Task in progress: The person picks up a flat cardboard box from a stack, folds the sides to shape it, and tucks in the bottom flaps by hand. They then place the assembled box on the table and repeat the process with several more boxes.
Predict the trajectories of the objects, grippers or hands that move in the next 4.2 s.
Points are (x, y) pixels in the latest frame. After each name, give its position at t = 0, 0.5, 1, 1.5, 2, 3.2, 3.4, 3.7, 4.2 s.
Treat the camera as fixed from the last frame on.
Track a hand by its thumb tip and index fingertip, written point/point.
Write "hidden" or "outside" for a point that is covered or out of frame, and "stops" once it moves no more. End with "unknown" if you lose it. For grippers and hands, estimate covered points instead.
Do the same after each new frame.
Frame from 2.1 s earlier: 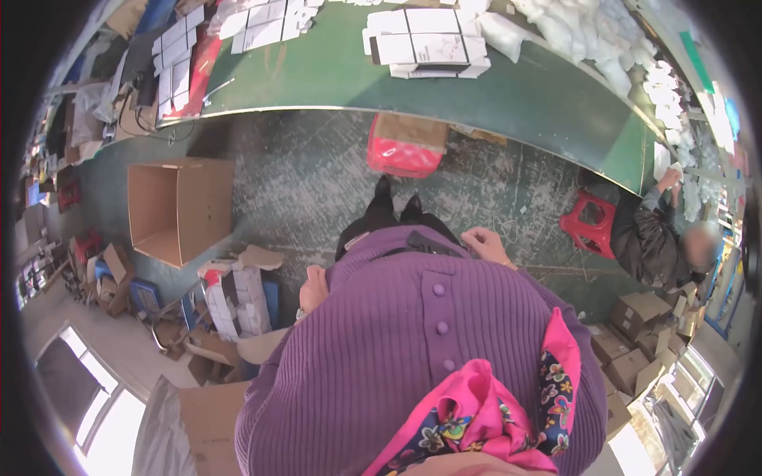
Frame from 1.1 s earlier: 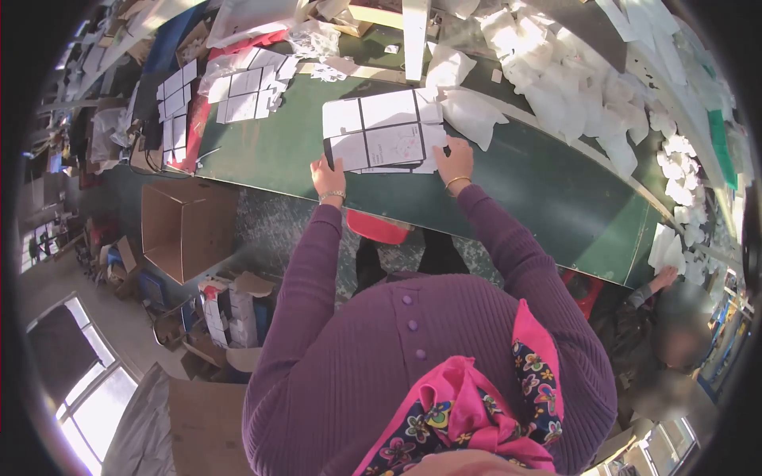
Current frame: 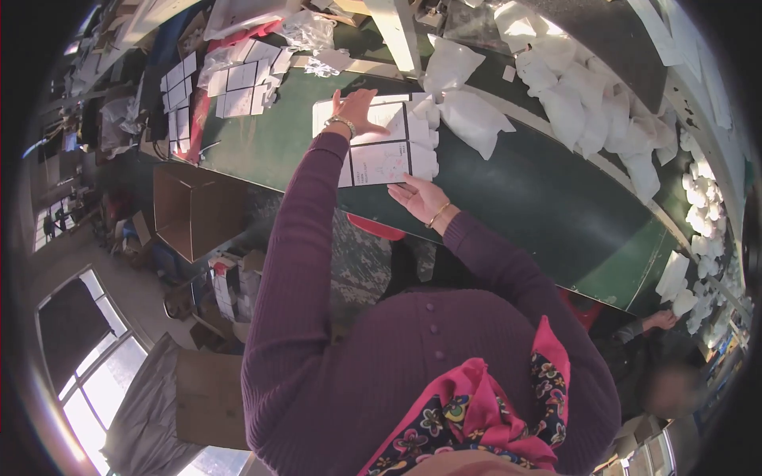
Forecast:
stack of flat white boxes: (381, 143) (391, 147) (435, 155) (396, 154) (381, 129) stops
white box with black edges: hidden hidden hidden hidden (383, 154) (373, 153) (382, 159) (380, 155) (363, 181)
left hand: (388, 134)/(376, 91) (378, 142)/(363, 106) (358, 185)/(380, 151) (383, 154)/(372, 126) (383, 152)/(361, 113) (384, 188)/(408, 161) (397, 189)/(391, 150) (400, 188)/(385, 146) (353, 163)/(311, 131)
right hand: (403, 177)/(400, 174) (407, 175)/(403, 170) (414, 194)/(409, 193) (452, 177)/(448, 175) (439, 166)/(443, 159) (452, 167)/(449, 163) (442, 163)/(441, 159) (425, 160)/(430, 147) (417, 181)/(424, 180)

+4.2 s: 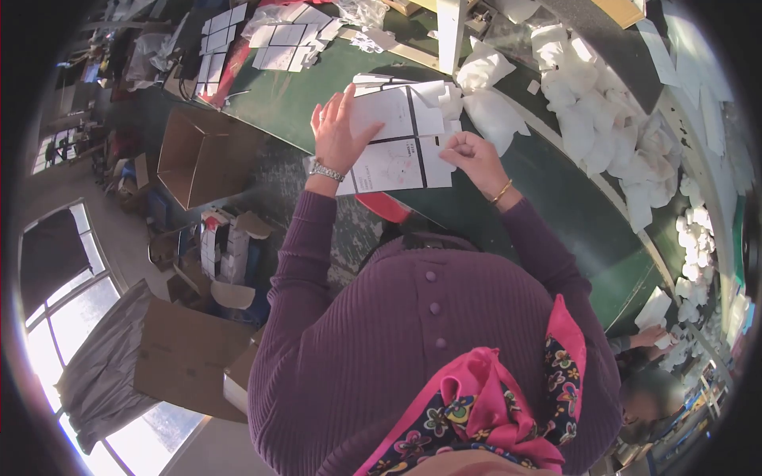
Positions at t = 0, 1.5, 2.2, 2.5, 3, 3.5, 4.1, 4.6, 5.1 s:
white box with black edges: (391, 142) (266, 265) (261, 279) (253, 286) (256, 318) (265, 319) (272, 315) (289, 242) (598, 251)
left hand: (384, 124)/(353, 88) (277, 300)/(240, 231) (252, 292)/(241, 242) (251, 281)/(231, 246) (274, 323)/(256, 315) (283, 347)/(246, 288) (289, 342)/(250, 285) (251, 250)/(232, 215) (427, 206)/(423, 190)
right hand: (439, 152)/(445, 153) (285, 281)/(309, 214) (266, 268)/(276, 234) (262, 297)/(254, 278) (266, 293)/(263, 271) (279, 307)/(271, 279) (288, 304)/(282, 272) (355, 303)/(358, 277) (569, 250)/(569, 261)

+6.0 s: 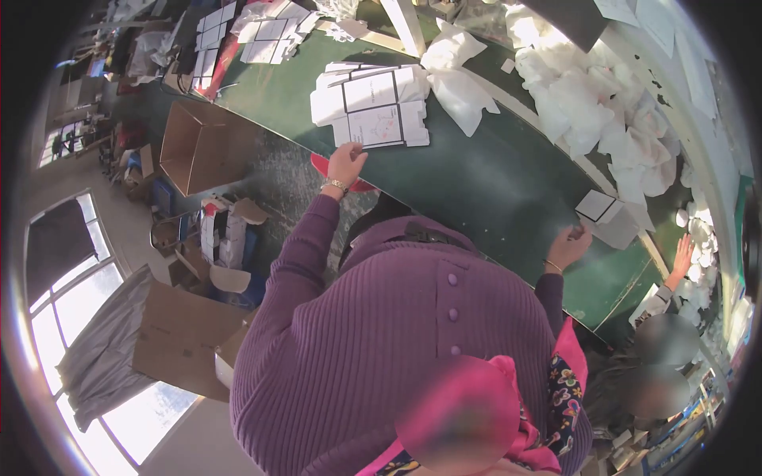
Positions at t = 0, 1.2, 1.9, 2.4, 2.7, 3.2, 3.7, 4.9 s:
white box with black edges: (376, 117) (368, 117) (366, 111) (348, 163) (350, 185) (373, 115) (362, 134) (382, 216)
left hand: (362, 157)/(359, 153) (371, 104)/(376, 89) (352, 82)/(347, 74) (355, 105)/(368, 100) (313, 220)/(357, 113) (370, 160)/(334, 65) (339, 139)/(336, 81) (366, 268)/(382, 156)
right hand: (576, 232)/(589, 226) (373, 84)/(379, 85) (393, 85)/(417, 75) (382, 110)/(373, 97) (386, 120)/(376, 124) (417, 129)/(438, 65) (380, 152)/(407, 115) (389, 216)/(406, 171)

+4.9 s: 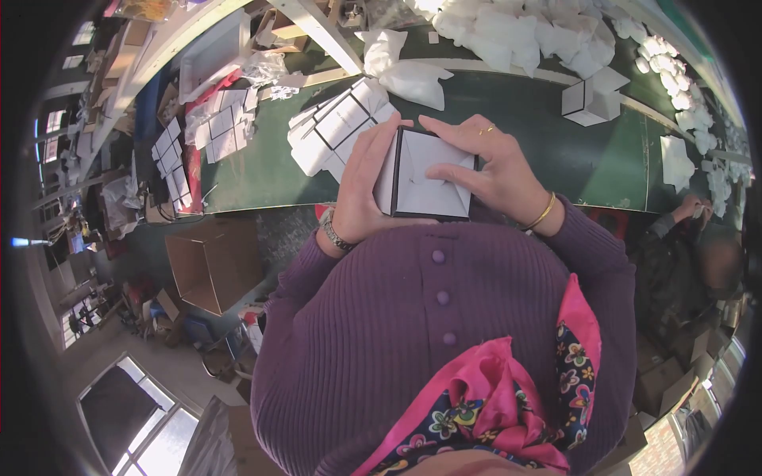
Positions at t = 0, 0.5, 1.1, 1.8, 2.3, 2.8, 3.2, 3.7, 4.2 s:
white box with black edges: (429, 174) (441, 160) (427, 90) (580, 94) (564, 89) stops
left hand: (443, 229)/(401, 115) (460, 218)/(412, 106) (430, 136)/(343, 73) (367, 139)/(355, 130) (363, 128)/(344, 106) (359, 127)/(334, 110) (365, 131)/(335, 116) (349, 107)/(339, 101) (343, 96)/(346, 86)
right hand: (434, 174)/(424, 128) (441, 160)/(430, 116) (504, 102)/(486, 105) (552, 103)/(563, 81) (496, 129)/(504, 110) (390, 129)/(393, 120) (404, 130)/(409, 117) (398, 110)/(411, 78) (409, 98)/(391, 70)

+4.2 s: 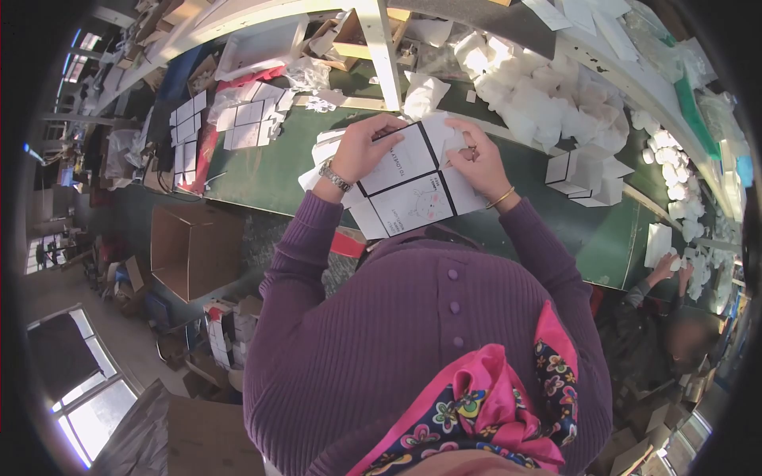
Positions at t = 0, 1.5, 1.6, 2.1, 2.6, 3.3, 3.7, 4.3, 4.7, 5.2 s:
white box with black edges: (405, 181) (439, 211) (453, 217) (442, 154) (446, 163) (435, 168) (456, 179) (468, 222) (471, 215) (476, 211)
left hand: (401, 134)/(406, 126) (438, 229)/(428, 144) (441, 246)/(442, 168) (441, 185)/(396, 125) (426, 163)/(408, 130) (410, 178)/(396, 130) (464, 225)/(454, 168) (461, 264)/(457, 173) (465, 264)/(460, 172) (470, 260)/(458, 160)
right hand: (454, 154)/(446, 124) (451, 192)/(444, 171) (451, 193)/(467, 174) (483, 149)/(479, 119) (474, 154)/(482, 127) (471, 179)/(467, 150) (502, 171)/(468, 172) (471, 224)/(469, 186) (470, 213)/(470, 178) (472, 210)/(474, 169)

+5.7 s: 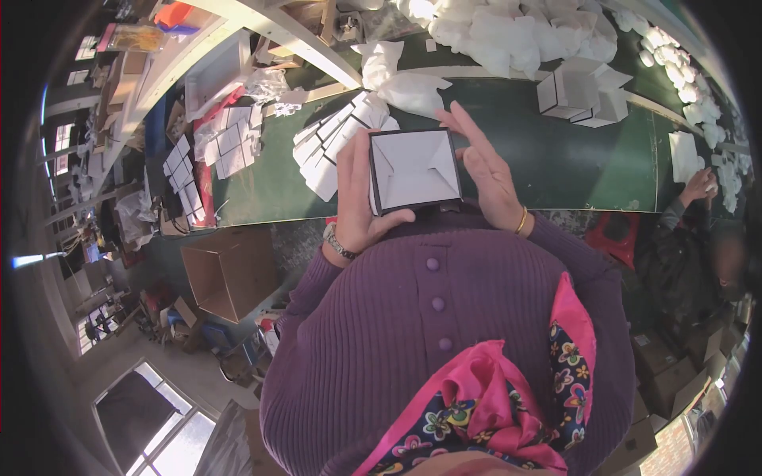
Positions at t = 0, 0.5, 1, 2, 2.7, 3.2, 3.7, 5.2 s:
white box with black edges: (414, 170) (414, 150) (426, 85) (532, 83) stops
white box with black edges: hidden hidden hidden (371, 150) (371, 154) (342, 151) (378, 189) (343, 144)
left hand: (430, 230)/(381, 129) (430, 213)/(354, 106) (417, 140)/(400, 117) (359, 144)/(338, 133) (363, 139)/(336, 128) (318, 114)/(318, 99) (393, 204)/(351, 134) (342, 163)/(302, 129)
right hand: (454, 157)/(434, 118) (480, 154)/(454, 86) (462, 132)/(459, 117) (541, 110)/(531, 92) (428, 149)/(423, 142) (377, 104)/(351, 76) (373, 139)/(364, 147) (381, 135)/(355, 135)

